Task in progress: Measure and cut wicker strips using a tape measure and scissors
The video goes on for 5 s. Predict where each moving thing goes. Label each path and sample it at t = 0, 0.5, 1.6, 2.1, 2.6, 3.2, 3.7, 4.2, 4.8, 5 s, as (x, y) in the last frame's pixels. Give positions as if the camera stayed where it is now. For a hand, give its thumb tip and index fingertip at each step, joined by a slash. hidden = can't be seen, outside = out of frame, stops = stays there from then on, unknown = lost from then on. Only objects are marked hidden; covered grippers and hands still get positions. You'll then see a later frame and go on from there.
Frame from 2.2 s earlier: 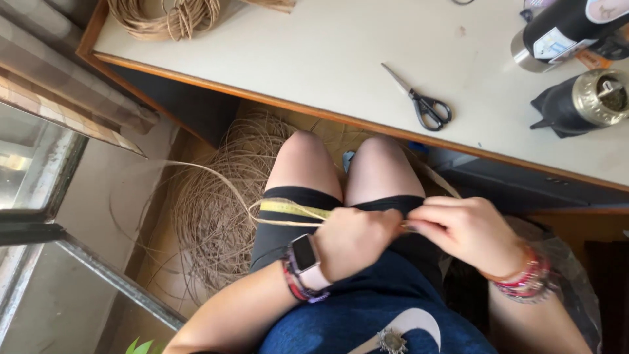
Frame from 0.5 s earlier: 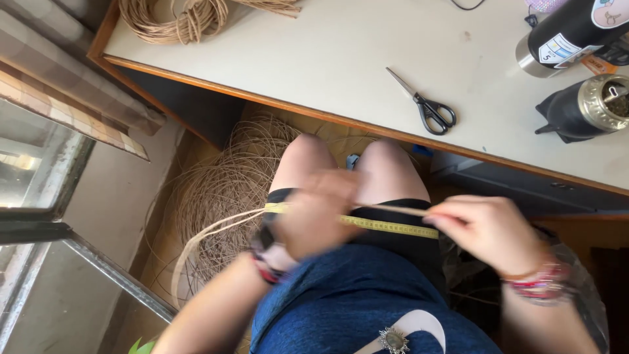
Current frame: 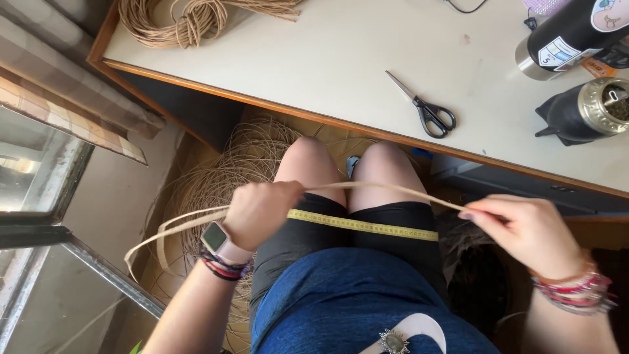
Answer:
black-handled scissors: (425, 108) (425, 108) (425, 108) (425, 108) (420, 108) (398, 206) (385, 214) (427, 116) (432, 109) (432, 109)
bunch of long tan wicker strips: (349, 185) (364, 199) (398, 225) (399, 199) (353, 176) (341, 178) (363, 205) (370, 183) (370, 140) (380, 145)
left hand: (293, 196)/(294, 197) (307, 200)/(313, 203) (399, 240)/(394, 222) (392, 202)/(387, 209) (354, 179)/(353, 195) (342, 178)/(348, 194) (361, 214)/(362, 233) (368, 190)/(376, 203) (371, 148)/(388, 141) (379, 153)/(395, 143)
right hand: (471, 216)/(463, 214) (459, 220)/(456, 212) (403, 226)/(403, 229) (410, 201)/(415, 211) (436, 130)/(436, 99) (401, 238)/(383, 218) (383, 243)/(379, 239) (434, 134)/(433, 114) (384, 163)/(367, 162) (371, 169)/(355, 180)

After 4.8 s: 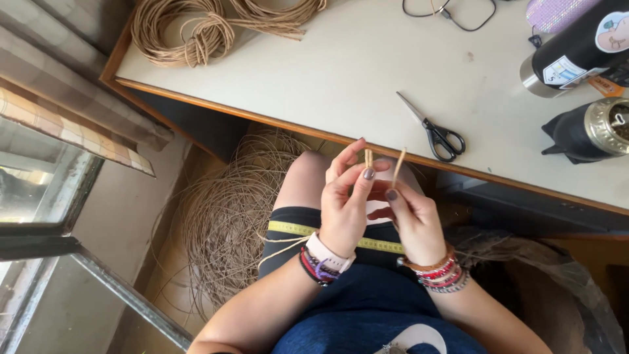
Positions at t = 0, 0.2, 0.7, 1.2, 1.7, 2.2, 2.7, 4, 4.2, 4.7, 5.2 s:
bunch of long tan wicker strips: (369, 162) (378, 167) (339, 175) (396, 230) (395, 236) (391, 214) (394, 240) (396, 235) (377, 213) (403, 233) (389, 225)
left hand: (369, 171)/(386, 163) (377, 175)/(393, 166) (274, 138)/(287, 142) (407, 250)/(400, 212) (373, 232)/(372, 235) (335, 199)/(332, 214) (402, 253)/(389, 226) (406, 259)/(402, 215) (326, 216)/(334, 223) (395, 228)/(378, 237) (389, 252)/(386, 211)
right hand: (383, 184)/(366, 182) (370, 190)/(354, 200) (420, 215)/(418, 237) (402, 231)/(394, 226) (424, 242)/(413, 246) (460, 240)/(439, 228) (399, 238)/(399, 238) (408, 238)/(412, 240) (461, 228)/(469, 239) (414, 237)/(416, 241) (421, 240)/(434, 245)

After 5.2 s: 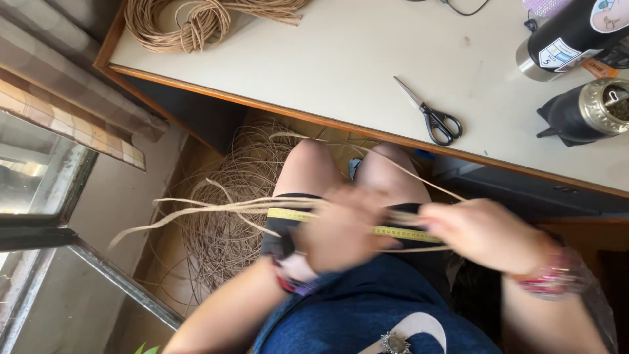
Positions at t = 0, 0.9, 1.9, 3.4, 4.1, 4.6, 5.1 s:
black-handled scissors: (430, 115) (430, 115) (430, 115) (430, 115) (430, 115) (430, 115) (440, 133)
bunch of long tan wicker strips: (393, 214) (380, 188) (400, 215) (382, 184) (398, 211) (398, 200) (354, 175)
left hand: (394, 241)/(391, 199) (304, 191)/(312, 174) (399, 230)/(392, 198) (312, 186)/(319, 178) (359, 212)/(356, 209) (395, 203)/(389, 213) (355, 183)/(352, 201)
right hand: (426, 228)/(438, 233) (489, 213)/(495, 224) (414, 221)/(425, 224) (473, 209)/(474, 215) (466, 223)/(443, 205) (449, 154)/(447, 133) (438, 161)/(436, 137)

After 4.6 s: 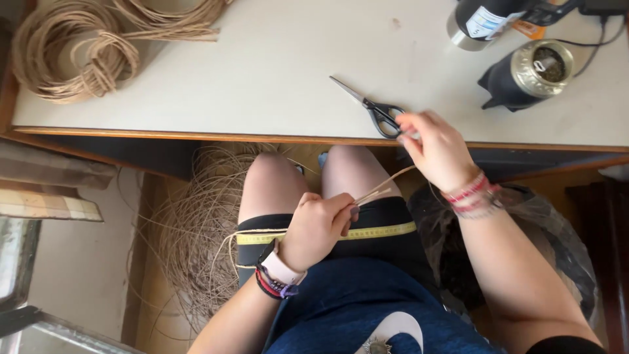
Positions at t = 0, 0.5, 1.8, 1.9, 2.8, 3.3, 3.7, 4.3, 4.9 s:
black-handled scissors: (374, 109) (387, 126) (400, 108) (410, 106) (386, 103) stops
bunch of long tan wicker strips: (358, 203) (305, 191) (366, 200) (373, 194) (376, 193) (352, 201) (342, 203) (339, 204) (299, 175)
left hand: (356, 207)/(352, 218) (307, 199)/(309, 218) (360, 212)/(366, 231) (363, 207)/(371, 225) (371, 203)/(383, 208) (352, 210)/(362, 216) (339, 212)/(345, 216) (332, 213)/(342, 219) (305, 187)/(317, 179)
right hand: (403, 140)/(396, 120) (391, 152)/(385, 128) (410, 125)/(406, 120) (400, 134)/(397, 124) (400, 190)/(396, 178) (365, 191)/(358, 184) (350, 196)/(347, 191) (349, 194)/(346, 184) (338, 200)/(338, 179)

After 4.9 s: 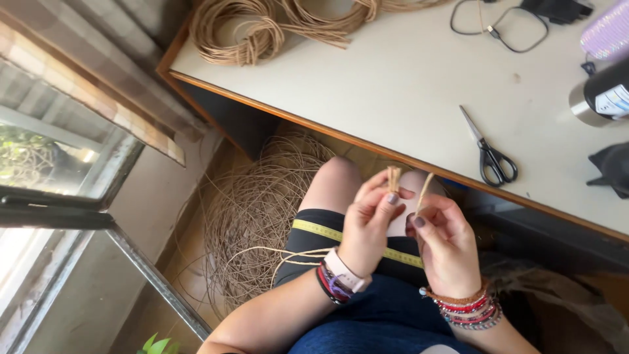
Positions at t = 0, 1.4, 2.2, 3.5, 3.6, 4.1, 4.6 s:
bunch of long tan wicker strips: (393, 185) (415, 246) (426, 256) (420, 243) (422, 238) (356, 222) (378, 177)
left hand: (395, 197)/(408, 194) (422, 259)/(429, 217) (428, 263)/(419, 232) (425, 258)/(412, 222) (405, 242)/(398, 235) (405, 245)/(405, 213) (324, 187)/(333, 177)
right hand: (417, 221)/(423, 202) (417, 243)/(416, 247) (434, 251)/(446, 259) (441, 253)/(448, 258) (456, 248)/(459, 253) (459, 244)/(459, 242) (531, 231)/(523, 236)

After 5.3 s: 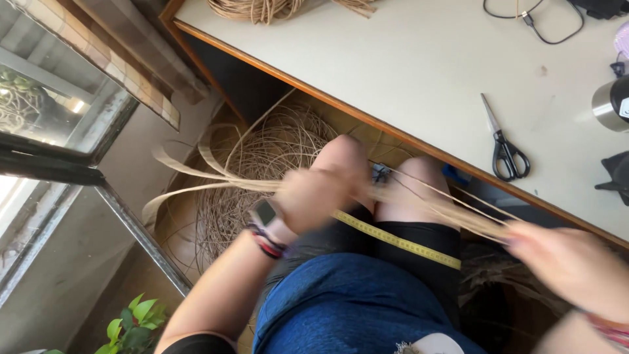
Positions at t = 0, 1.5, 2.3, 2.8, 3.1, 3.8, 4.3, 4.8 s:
black-handled scissors: (502, 144) (502, 144) (502, 144) (502, 144) (502, 144) (502, 144) (498, 145) (467, 240)
bunch of long tan wicker strips: (403, 200) (426, 208) (410, 200) (415, 218) (414, 219) (448, 237) (434, 189) (394, 165)
left hand: (362, 186)/(344, 197) (401, 210)/(389, 209) (338, 186)/(335, 189) (370, 208)/(376, 196) (382, 225)/(383, 192) (442, 244)/(443, 223) (427, 196)/(420, 212) (388, 175)/(390, 193)
right hand: (506, 244)/(502, 244) (467, 224)/(467, 229) (523, 250)/(522, 260) (473, 244)/(475, 247) (462, 243)/(461, 244) (469, 243)/(458, 236) (498, 173)/(510, 147) (461, 231)/(445, 241)

